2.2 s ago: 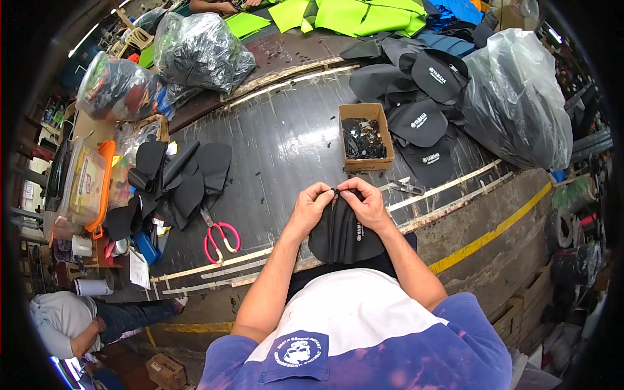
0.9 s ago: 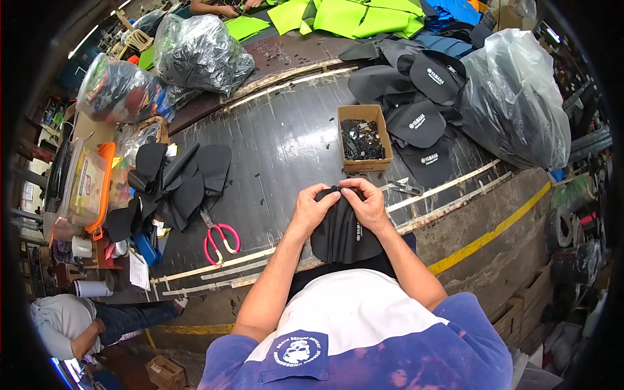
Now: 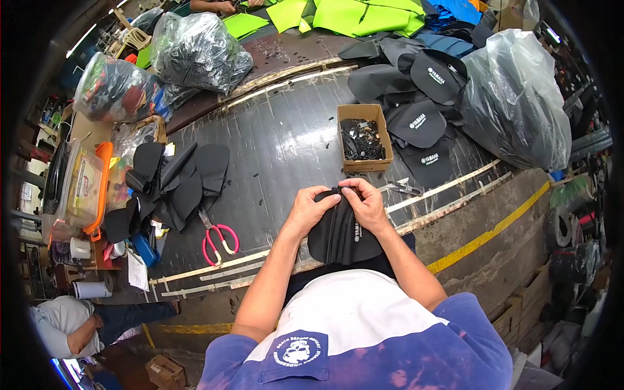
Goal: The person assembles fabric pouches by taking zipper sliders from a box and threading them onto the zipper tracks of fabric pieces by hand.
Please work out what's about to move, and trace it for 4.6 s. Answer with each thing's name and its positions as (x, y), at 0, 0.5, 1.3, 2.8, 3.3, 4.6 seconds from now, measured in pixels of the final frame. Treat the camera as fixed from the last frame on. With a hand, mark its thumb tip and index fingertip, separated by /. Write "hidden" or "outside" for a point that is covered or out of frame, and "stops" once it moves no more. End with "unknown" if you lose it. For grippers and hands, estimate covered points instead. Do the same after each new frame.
black Yamaha fabric pouch: (343, 231) (343, 231) (345, 230) (344, 235) (343, 234) (386, 79)
small black zipper slider: (338, 191) (336, 191) (337, 193) (333, 211) hidden hidden
left hand: (337, 197)/(337, 197) (337, 197)/(336, 198) (333, 199)/(337, 200) (327, 190)/(332, 201) (327, 190)/(332, 203) (336, 203)/(336, 205)
right hand: (345, 190)/(341, 185) (344, 192)/(340, 187) (342, 197)/(342, 182) (342, 215)/(343, 210) (341, 215)/(343, 207) (376, 117)/(383, 98)

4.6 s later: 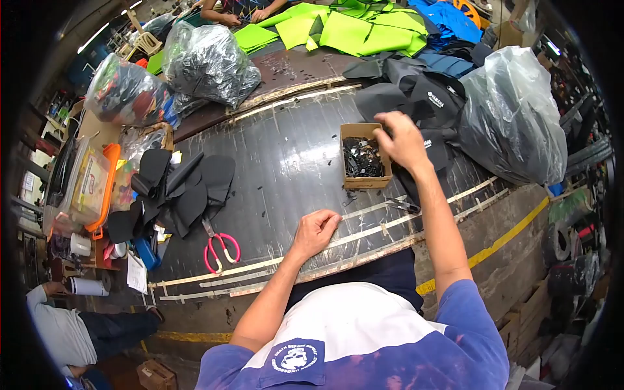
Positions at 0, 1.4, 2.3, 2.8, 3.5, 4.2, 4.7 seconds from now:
black Yamaha fabric pouch: (151, 170) (151, 170) (151, 170) (151, 170) (157, 173) (233, 178) (327, 207)
plain black fabric piece: (190, 185) (190, 185) (184, 192) (218, 191) (210, 166) stops
left hand: (336, 218)/(336, 219) (201, 173)/(189, 161) (200, 185)/(187, 180) (209, 180)/(205, 180) (186, 174)/(181, 169) (216, 171)/(209, 149) (299, 167)/(292, 147)
right hand: (376, 136)/(383, 118) (357, 159)/(361, 155) (357, 157)/(358, 154) (357, 157)/(357, 155) (356, 157)/(357, 155) (376, 131)/(372, 127) (346, 203)/(344, 208)

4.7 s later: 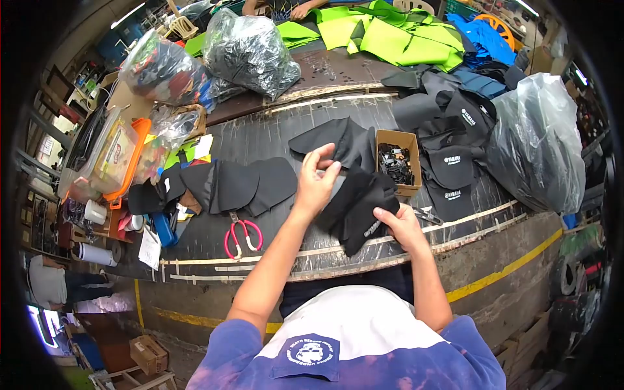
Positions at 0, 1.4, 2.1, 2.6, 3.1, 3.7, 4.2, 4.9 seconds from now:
black Yamaha fabric pouch: (361, 207) (359, 226) (359, 221) (370, 221) (362, 233) (372, 221) (377, 244) (367, 239)
left hand: (336, 165)/(331, 144) (365, 215)/(361, 197) (338, 195)/(336, 194) (351, 208)/(352, 207) (342, 199)/(342, 195) (358, 207)/(351, 201) (367, 220)/(361, 210) (366, 220)/(354, 221)
right hand: (378, 206)/(375, 210) (381, 221)/(382, 225) (390, 210)/(391, 216) (378, 220)/(387, 183) (366, 223)/(371, 210) (378, 218)/(386, 211) (379, 223)/(383, 216) (372, 222)/(378, 203)

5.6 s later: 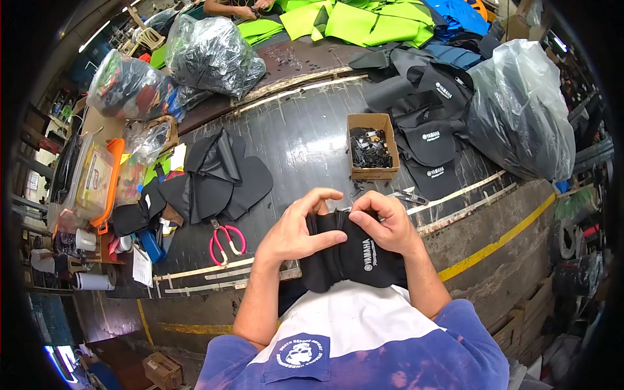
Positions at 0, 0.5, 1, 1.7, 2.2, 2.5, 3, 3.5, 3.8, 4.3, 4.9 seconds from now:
black Yamaha fabric pouch: (349, 253) (341, 234) (334, 225) (324, 231) (329, 238) (328, 238) (338, 242) (345, 235) (344, 237) (352, 244) (340, 235)
metal thread snips: (413, 198) (413, 198) (413, 198) (409, 195) (351, 206) (351, 207) (354, 209) (382, 202) (398, 198) (406, 202) (406, 202)
left hand: (336, 229)/(327, 218) (335, 218)/(335, 211) (330, 202)/(329, 200) (326, 211)/(327, 209) (338, 207)/(341, 204) (339, 208)/(342, 205) (341, 209)/(343, 208) (339, 210)/(341, 208) (343, 212)/(341, 207) (343, 221)/(344, 215) (331, 218)/(325, 210)
right hand: (354, 216)/(355, 213) (368, 208)/(370, 207) (378, 215)/(376, 206) (408, 195)/(410, 188) (351, 212)/(356, 208) (348, 213)/(355, 209) (347, 211)/(352, 209) (367, 200)/(371, 200) (393, 198)/(403, 191) (350, 237)/(339, 201) (343, 222)/(345, 207)

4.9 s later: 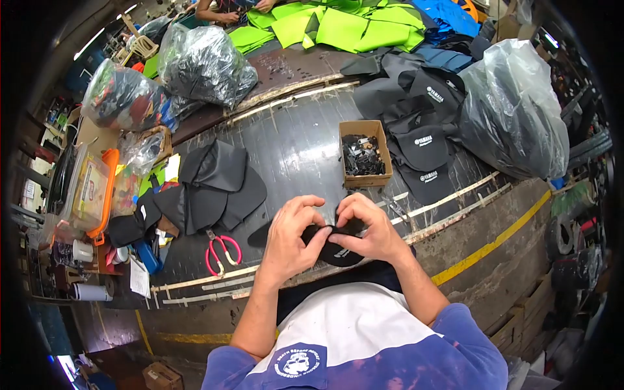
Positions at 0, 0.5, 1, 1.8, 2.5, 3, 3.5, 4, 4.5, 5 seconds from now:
black Yamaha fabric pouch: (333, 244) (351, 245) (358, 263) (344, 249) (342, 246) (345, 250) (337, 248) (310, 260) (338, 256) (334, 239)
left hand: (324, 227)/(318, 220) (320, 231)/(318, 225) (319, 244)/(325, 232) (332, 227)/(328, 222) (340, 222)/(334, 216) (344, 223)/(338, 219) (335, 225)/(327, 220) (325, 240)/(316, 235) (334, 228)/(328, 226) (334, 210)/(331, 210)
right hand: (337, 231)/(338, 216) (346, 235)/(352, 222) (349, 242)/(353, 234) (350, 222)/(352, 216) (366, 211)/(367, 202) (350, 216)/(350, 215) (369, 200)/(363, 199) (375, 213)/(378, 209) (370, 214)/(374, 209) (372, 208)/(374, 203)

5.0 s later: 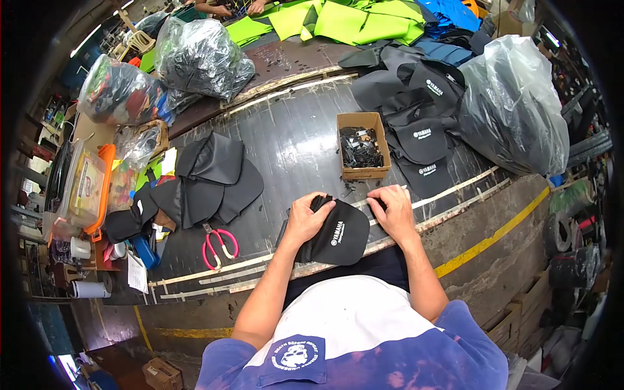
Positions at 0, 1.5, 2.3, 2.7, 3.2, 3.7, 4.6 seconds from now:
small black zipper slider: (376, 202) (336, 197) (332, 199) hidden hidden hidden hidden
right hand: (371, 201)/(373, 195) (340, 199)/(339, 192) (340, 201)/(336, 195) (392, 220)/(388, 178) unknown

